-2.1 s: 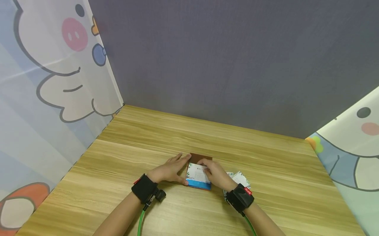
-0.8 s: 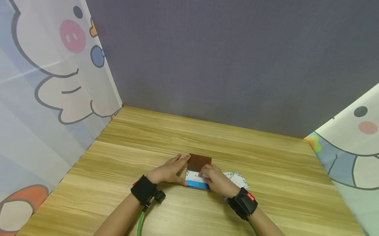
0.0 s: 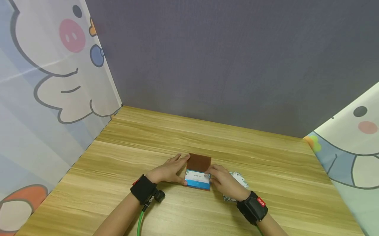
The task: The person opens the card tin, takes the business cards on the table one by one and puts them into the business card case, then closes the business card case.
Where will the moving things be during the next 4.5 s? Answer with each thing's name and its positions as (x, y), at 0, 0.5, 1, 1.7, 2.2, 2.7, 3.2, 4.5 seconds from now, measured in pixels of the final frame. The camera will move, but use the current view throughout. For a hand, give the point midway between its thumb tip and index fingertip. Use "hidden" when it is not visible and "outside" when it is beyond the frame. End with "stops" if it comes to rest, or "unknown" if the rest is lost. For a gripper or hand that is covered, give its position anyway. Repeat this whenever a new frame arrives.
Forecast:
white business card with leaf border: hidden hidden (232, 185) (232, 185) (232, 185) (233, 184) (234, 184) (222, 174)
right hand: (208, 181) (222, 183) (232, 188) (234, 189) (234, 188) (235, 188) (236, 182) (225, 171)

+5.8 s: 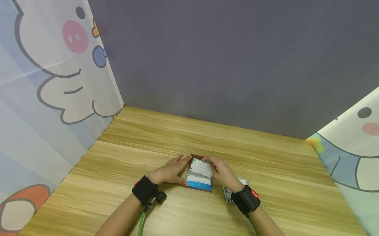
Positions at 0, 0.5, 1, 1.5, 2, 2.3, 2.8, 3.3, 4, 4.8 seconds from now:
white business card with leaf border: (202, 168) (200, 170) (199, 174) (199, 176) stops
right hand: (207, 166) (204, 168) (203, 172) (202, 175) (202, 178) (202, 180) (203, 181) (211, 180) (233, 187) (240, 189)

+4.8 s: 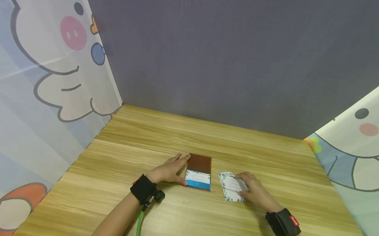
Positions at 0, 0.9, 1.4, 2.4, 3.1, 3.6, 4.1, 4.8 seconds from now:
white business card with leaf border: (235, 184) (235, 183) (235, 185) (220, 172) (207, 168) (201, 168) (199, 170) (199, 172)
right hand: (238, 189) (238, 188) (239, 182) (224, 170) (211, 166) (204, 166) (202, 168) (201, 170)

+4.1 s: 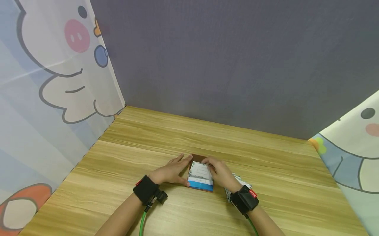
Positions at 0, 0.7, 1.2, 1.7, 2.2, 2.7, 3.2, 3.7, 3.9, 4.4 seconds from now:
white business card with leaf border: (201, 170) (201, 173) (200, 175) stops
right hand: (204, 168) (204, 171) (203, 174) (202, 177) (202, 180) (203, 180) (216, 180) (231, 183) (236, 184) (241, 187)

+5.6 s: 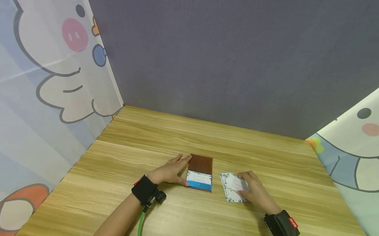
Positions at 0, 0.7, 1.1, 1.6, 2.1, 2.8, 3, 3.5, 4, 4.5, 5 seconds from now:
white business card with leaf border: (236, 183) (236, 183) (234, 180) (227, 175) (221, 171) (210, 166) (206, 166) (201, 167) (200, 169) (199, 174) (199, 176)
right hand: (240, 187) (241, 183) (240, 179) (233, 174) (227, 169) (214, 164) (210, 163) (204, 165) (203, 167) (202, 171) (201, 175)

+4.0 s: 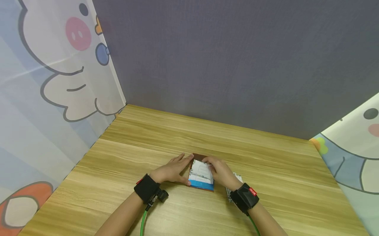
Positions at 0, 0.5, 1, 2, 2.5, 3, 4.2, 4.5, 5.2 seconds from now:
white business card with leaf border: (202, 169) (201, 174) (201, 176) stops
right hand: (206, 167) (205, 171) (204, 175) (203, 178) (213, 178) (225, 181) (235, 188) (236, 187) (234, 182)

